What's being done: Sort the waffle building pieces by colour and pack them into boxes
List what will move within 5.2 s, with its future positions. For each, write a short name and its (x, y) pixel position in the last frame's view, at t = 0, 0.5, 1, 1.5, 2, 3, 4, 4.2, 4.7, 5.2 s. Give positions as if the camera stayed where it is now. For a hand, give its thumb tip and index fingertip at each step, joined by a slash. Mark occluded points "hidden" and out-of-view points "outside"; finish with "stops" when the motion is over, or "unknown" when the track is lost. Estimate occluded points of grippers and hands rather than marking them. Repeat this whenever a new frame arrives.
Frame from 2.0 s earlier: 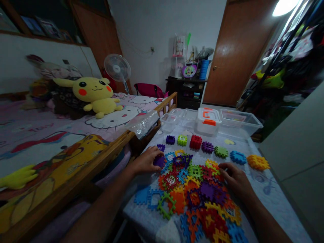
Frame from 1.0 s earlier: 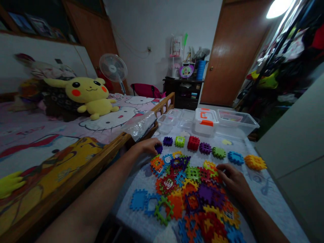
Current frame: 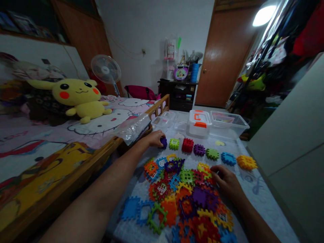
dark purple waffle frame piece: (171, 166) (171, 166) (171, 166) (171, 166) (171, 166) (171, 166) (169, 170) (169, 170) (167, 171) (167, 163)
purple solid waffle piece: (199, 196) (199, 196) (199, 196) (199, 196) (199, 196) (200, 196) (209, 171) (210, 180) stops
left hand: (161, 146)/(165, 140) (160, 147)/(166, 142) (164, 151)/(169, 140) (171, 175)/(175, 159) (169, 173)/(176, 166) (184, 201)/(184, 199) (167, 184)/(169, 167) (169, 185)/(171, 169) (167, 184)/(171, 171) (167, 169)/(168, 159)
right hand: (213, 173)/(211, 173) (213, 172)/(211, 173) (213, 172)/(210, 173) (213, 173)/(211, 172) (214, 172)/(211, 172) (207, 189)/(209, 193) (214, 171)/(213, 171) (205, 180)/(206, 182) (207, 178)/(207, 180) (212, 174)/(211, 176)

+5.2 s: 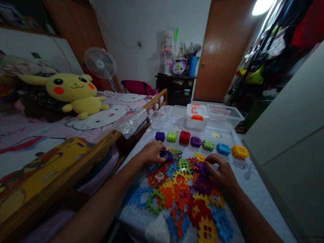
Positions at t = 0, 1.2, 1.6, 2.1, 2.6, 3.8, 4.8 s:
dark purple waffle frame piece: (165, 154) (161, 133) stops
purple solid waffle piece: (204, 168) (204, 169) (204, 169) (204, 169) (205, 168) (214, 163) (213, 162)
purple waffle frame piece: (203, 185) (203, 185) (203, 185) (203, 185) (204, 185) (213, 166) (213, 164)
left hand: (165, 160)/(166, 151) (159, 137)/(160, 131) (158, 140)/(161, 132) (160, 141)/(158, 130) (162, 150)/(160, 145) (157, 149)/(155, 147) (172, 162)/(175, 156)
right hand: (207, 162)/(206, 165) (211, 160)/(210, 162) (211, 160)/(210, 162) (211, 161)/(209, 162) (203, 171)/(203, 160) (210, 168)/(213, 158) (210, 167)/(210, 155)

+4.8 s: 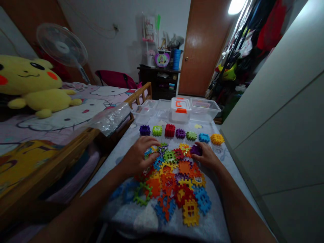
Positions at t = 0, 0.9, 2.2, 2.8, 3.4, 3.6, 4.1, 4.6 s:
purple solid waffle piece: (196, 151) (195, 150) (180, 132) stops
purple waffle frame piece: (195, 153) (195, 152) (180, 134) (179, 133) (179, 133) (179, 134) (179, 134) hidden
left hand: (157, 154)/(161, 148) (198, 218)/(198, 215) (142, 146)/(143, 145) stops
right hand: (193, 155)/(193, 144) (192, 153)/(194, 143) (182, 138)/(179, 126) (181, 138)/(178, 126) (182, 138)/(178, 125) (182, 138)/(178, 125) (181, 138)/(178, 123) (180, 159)/(176, 148)

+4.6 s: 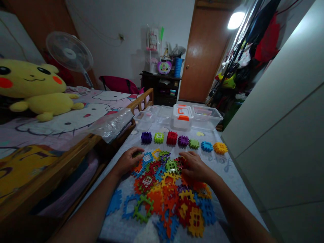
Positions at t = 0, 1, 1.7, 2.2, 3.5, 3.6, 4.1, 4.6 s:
green window waffle piece: (172, 166) (172, 166) (173, 166) (179, 159) (182, 165) (182, 165) (183, 166) (184, 163)
red waffle piece: (182, 163) (194, 161) hidden hidden hidden hidden hidden hidden
right hand: (183, 170)/(179, 157) (196, 165)/(193, 156) (178, 173)/(175, 167) (183, 159)/(180, 159) (186, 171)/(185, 161) (188, 167)/(186, 162) (185, 174)/(184, 162) (187, 161)/(189, 164)

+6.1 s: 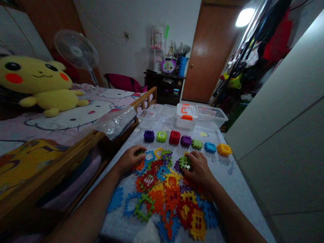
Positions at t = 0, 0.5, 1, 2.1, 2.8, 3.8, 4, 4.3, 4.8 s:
green window waffle piece: (185, 163) (184, 162) (184, 162) (198, 141) stops
purple lattice waffle piece: (166, 159) (166, 159) (166, 159) (166, 159) (166, 159) (166, 159) (169, 158) (181, 163) (183, 167)
left hand: (147, 155)/(146, 152) (147, 155)/(147, 152) (146, 154)/(146, 152) (147, 154)/(146, 152) (147, 155)/(147, 152) (162, 160)/(165, 154) (166, 163)/(171, 156) (177, 162)/(182, 159) (167, 164)/(172, 151)
right hand: (185, 169)/(184, 156) (184, 168)/(182, 156) (185, 168)/(181, 156) (197, 146)/(198, 138) (198, 146)/(198, 136) (196, 163)/(193, 159) stops

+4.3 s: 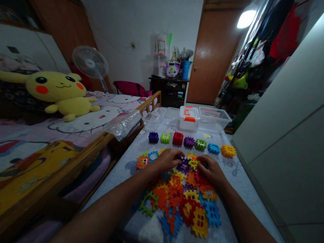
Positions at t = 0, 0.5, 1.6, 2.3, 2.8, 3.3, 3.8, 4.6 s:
green waffle piece: (172, 156) (173, 158) (173, 158) (177, 157) stops
green waffle frame piece: hidden hidden hidden (172, 163) (171, 160) (168, 158) (169, 156) hidden
left hand: (180, 162)/(185, 159) (171, 164)/(175, 152) (168, 160)/(173, 152) (172, 165)/(171, 158) (167, 157)/(170, 155) (164, 161)/(168, 157) (166, 163)/(170, 155) (173, 161)/(180, 156)

